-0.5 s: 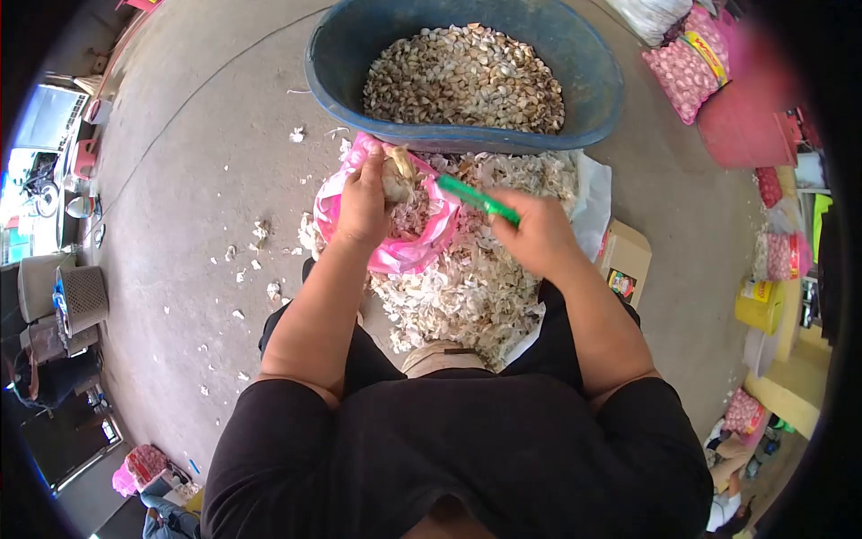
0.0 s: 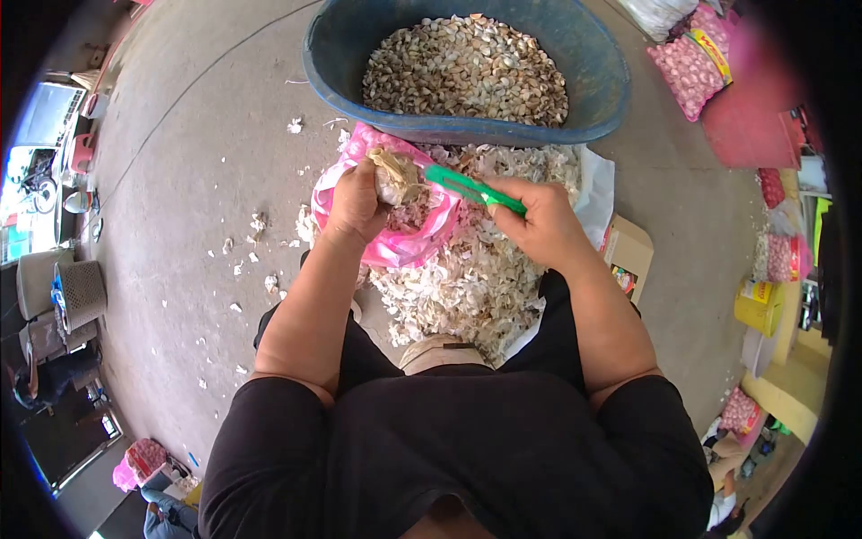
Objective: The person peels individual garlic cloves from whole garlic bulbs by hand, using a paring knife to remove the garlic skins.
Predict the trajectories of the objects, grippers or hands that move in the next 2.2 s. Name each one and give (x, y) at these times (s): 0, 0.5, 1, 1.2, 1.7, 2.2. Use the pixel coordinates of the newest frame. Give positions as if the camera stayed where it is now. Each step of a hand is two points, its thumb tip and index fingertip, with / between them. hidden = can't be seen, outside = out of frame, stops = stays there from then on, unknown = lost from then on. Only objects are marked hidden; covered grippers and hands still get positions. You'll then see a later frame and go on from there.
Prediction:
green-handled knife: (467, 187) (448, 199) (376, 196) stops
garlic bulb: (393, 179) (365, 165) (429, 201) (438, 201) (464, 205) (451, 197)
left hand: (375, 153)/(396, 153) (341, 146)/(367, 145) (408, 167)/(424, 187) (417, 163)/(435, 176) (449, 171)/(467, 179) (443, 169)/(440, 177)
right hand: (494, 209)/(484, 183) (455, 214)/(458, 209) (423, 196)/(432, 201) (443, 187)/(447, 201) (492, 177)/(489, 190) (533, 202)/(541, 203)

